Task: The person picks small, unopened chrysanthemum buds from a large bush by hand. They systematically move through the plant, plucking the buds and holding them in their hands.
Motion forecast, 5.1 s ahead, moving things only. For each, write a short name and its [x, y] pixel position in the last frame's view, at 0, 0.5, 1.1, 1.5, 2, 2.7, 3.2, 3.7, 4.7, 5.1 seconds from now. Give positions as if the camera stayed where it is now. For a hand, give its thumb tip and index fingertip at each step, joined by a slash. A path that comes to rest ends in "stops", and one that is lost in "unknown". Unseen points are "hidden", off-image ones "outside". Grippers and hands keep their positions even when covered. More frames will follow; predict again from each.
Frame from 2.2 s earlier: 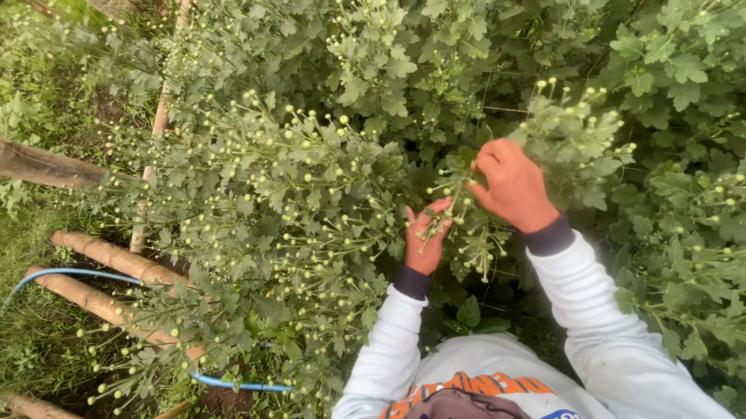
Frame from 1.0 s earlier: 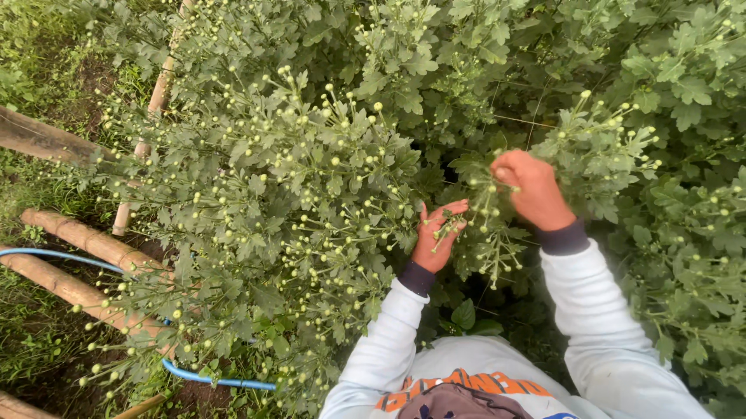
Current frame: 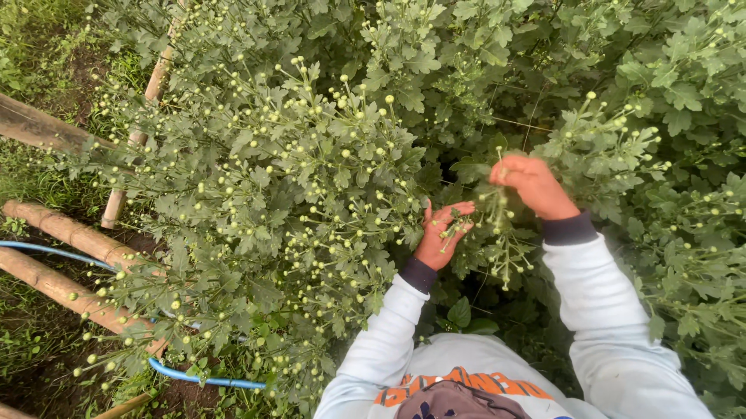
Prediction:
bunch of small green chrysanthemum buds on short stalks: [457, 226] [458, 222] [460, 222] [458, 220] [457, 218] [454, 220] [456, 205] [459, 204] [438, 183] [452, 174]
left hand: [472, 222]/[475, 206] [472, 219]/[474, 206] [475, 222]/[476, 207] [473, 219]/[474, 206] [471, 219]/[472, 210] [472, 219]/[473, 205] [472, 202]/[471, 188] [477, 202]/[476, 186] [455, 181]/[454, 167] [467, 170]/[468, 159]
right hand: [501, 179]/[494, 182] [505, 192]/[506, 185] [496, 193]/[498, 191] [509, 182]/[504, 190] [536, 199]/[528, 210] [496, 172]/[495, 174] [527, 163]/[522, 149] [507, 177]/[495, 160] [548, 172]/[552, 159] [486, 212]/[492, 213]

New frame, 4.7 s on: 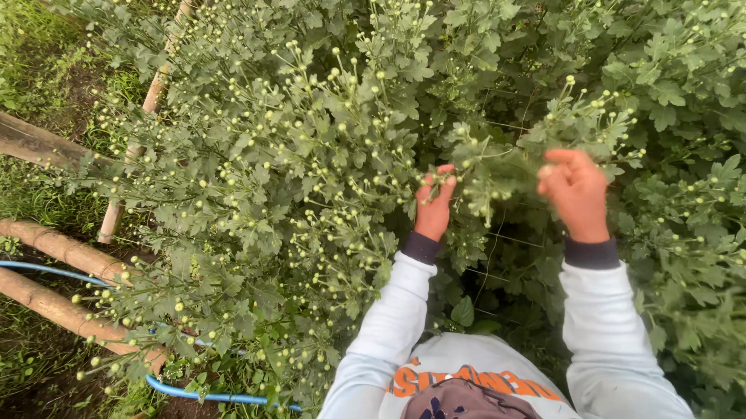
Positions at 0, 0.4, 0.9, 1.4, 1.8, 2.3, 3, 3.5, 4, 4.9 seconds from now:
bunch of small green chrysanthemum buds on short stalks: [437, 182] [450, 173] [458, 181] [465, 186] [468, 186] [470, 193] [479, 199] [476, 194] [485, 198] [481, 208]
left hand: [453, 179]/[452, 165] [465, 168]/[465, 157] [474, 179]/[473, 169] [480, 183]/[478, 171] [485, 183]/[481, 169] [488, 188]/[485, 176] [496, 199]/[490, 181] [493, 192]/[487, 177] [503, 198]/[496, 182] [501, 206]/[496, 191]
right hand: [543, 166]/[547, 153] [485, 209]/[491, 209] [488, 207]/[493, 211] [491, 210]/[492, 216] [491, 220]/[485, 226] [487, 240]/[487, 238] [498, 218]/[504, 220] [487, 223]/[500, 213] [498, 218]/[505, 219] [508, 210]/[506, 205]

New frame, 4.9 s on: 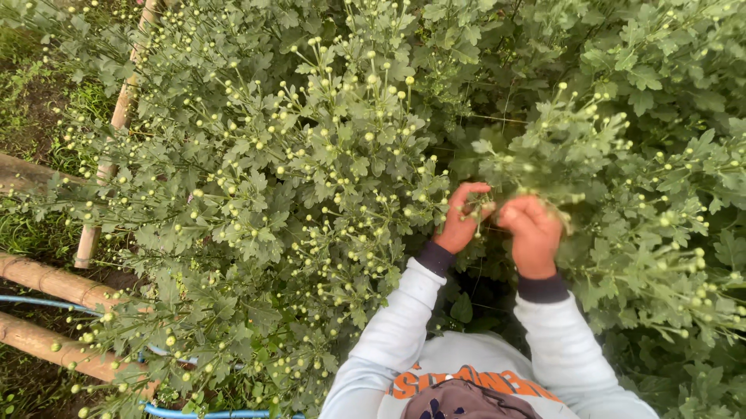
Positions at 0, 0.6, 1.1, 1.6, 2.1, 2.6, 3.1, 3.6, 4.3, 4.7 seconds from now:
bunch of small green chrysanthemum buds on short stalks: [476, 206] [453, 180] [449, 184] [451, 183] [449, 182] [444, 189] [444, 192] [449, 192] [448, 187] [457, 191]
left hand: [496, 203]/[489, 189] [468, 176]/[466, 163] [465, 180]/[464, 166] [467, 180]/[465, 166] [465, 181]/[463, 167] [459, 185]/[460, 173] [460, 188]/[462, 178] [465, 186]/[466, 175] [464, 180]/[464, 170] [471, 185]/[471, 172]
right hand: [504, 208]/[502, 203] [531, 222]/[534, 218] [529, 217]/[529, 214] [530, 213]/[528, 216] [526, 204]/[532, 198] [508, 188]/[505, 189] [498, 189]/[500, 193] [511, 195]/[493, 193] [511, 239]/[525, 212] [550, 219]/[550, 220]

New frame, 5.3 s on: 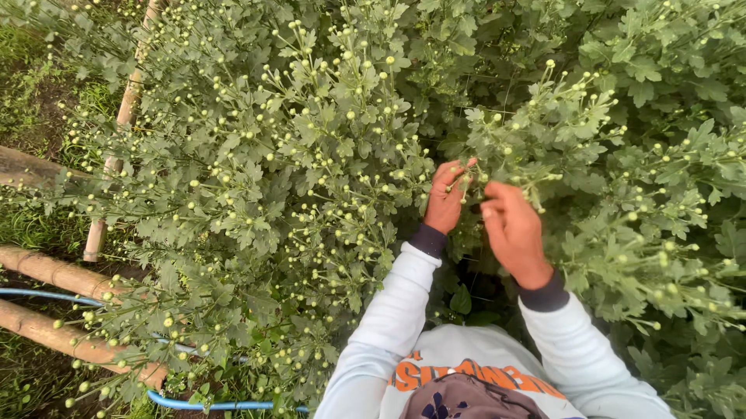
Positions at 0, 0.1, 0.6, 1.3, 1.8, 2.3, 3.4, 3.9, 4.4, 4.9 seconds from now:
bunch of small green chrysanthemum buds on short stalks: [464, 178] [467, 180] [481, 193] [487, 194] [485, 193] [480, 183] hidden hidden hidden hidden
left hand: [467, 178]/[467, 167] [468, 177]/[472, 166] [484, 191]/[488, 178] [477, 190]/[485, 180] [482, 190]/[487, 179] [483, 181]/[486, 171] [478, 214]/[467, 186] [486, 248]/[485, 237] [473, 264]/[465, 247] [459, 273]/[454, 256]
right hand: [490, 205]/[488, 184] [493, 195]/[500, 168] [511, 189]/[500, 171] [506, 186]/[489, 175] [521, 174]/[511, 173] [488, 201]/[496, 200] [500, 134]/[505, 114] [505, 88]/[523, 47] [547, 107]/[573, 93] [488, 241]/[471, 188]

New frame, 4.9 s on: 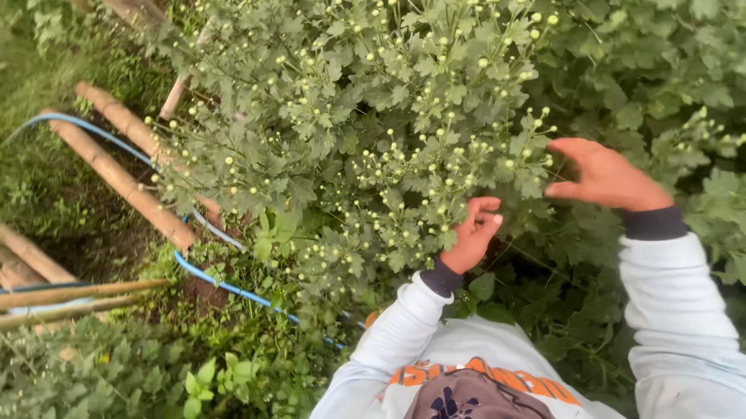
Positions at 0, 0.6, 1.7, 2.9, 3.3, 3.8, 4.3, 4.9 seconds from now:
left hand: [499, 219]/[499, 204] [426, 205]/[427, 191] [451, 231]/[453, 202] [434, 318]/[463, 304] [431, 248]/[433, 221] [433, 247]/[433, 227] [436, 251]/[439, 245] [441, 266]/[441, 261]
right hand: [543, 193]/[546, 140] [610, 183]/[655, 188] [497, 238]/[542, 236] [486, 293]/[495, 280] [466, 275]/[475, 257] [466, 291]/[475, 270] [470, 310]/[482, 303] [469, 321]/[471, 320]

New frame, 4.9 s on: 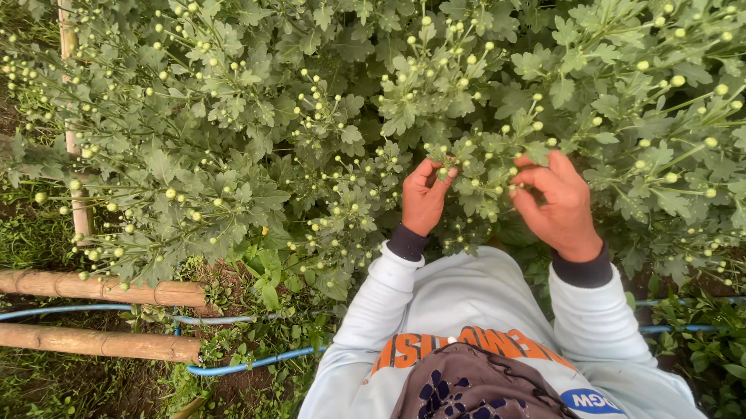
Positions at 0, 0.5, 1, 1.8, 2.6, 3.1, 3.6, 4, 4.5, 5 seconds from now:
left hand: [448, 172]/[444, 170] [440, 171]/[440, 166] [444, 172]/[443, 166] [446, 174]/[444, 171] [453, 182]/[455, 173] [454, 192]/[466, 184] [450, 199]/[456, 188] [451, 201]/[459, 199] [450, 206]/[458, 204] [465, 224]/[472, 218]
right hand: [514, 184]/[515, 182] [507, 198]/[516, 193] [506, 193]/[515, 189] [533, 187]/[531, 177] [545, 182]/[540, 174] [516, 195]/[520, 183] [527, 175]/[527, 171] [528, 182]/[543, 174] [633, 190]/[625, 196] [519, 171]/[500, 181]

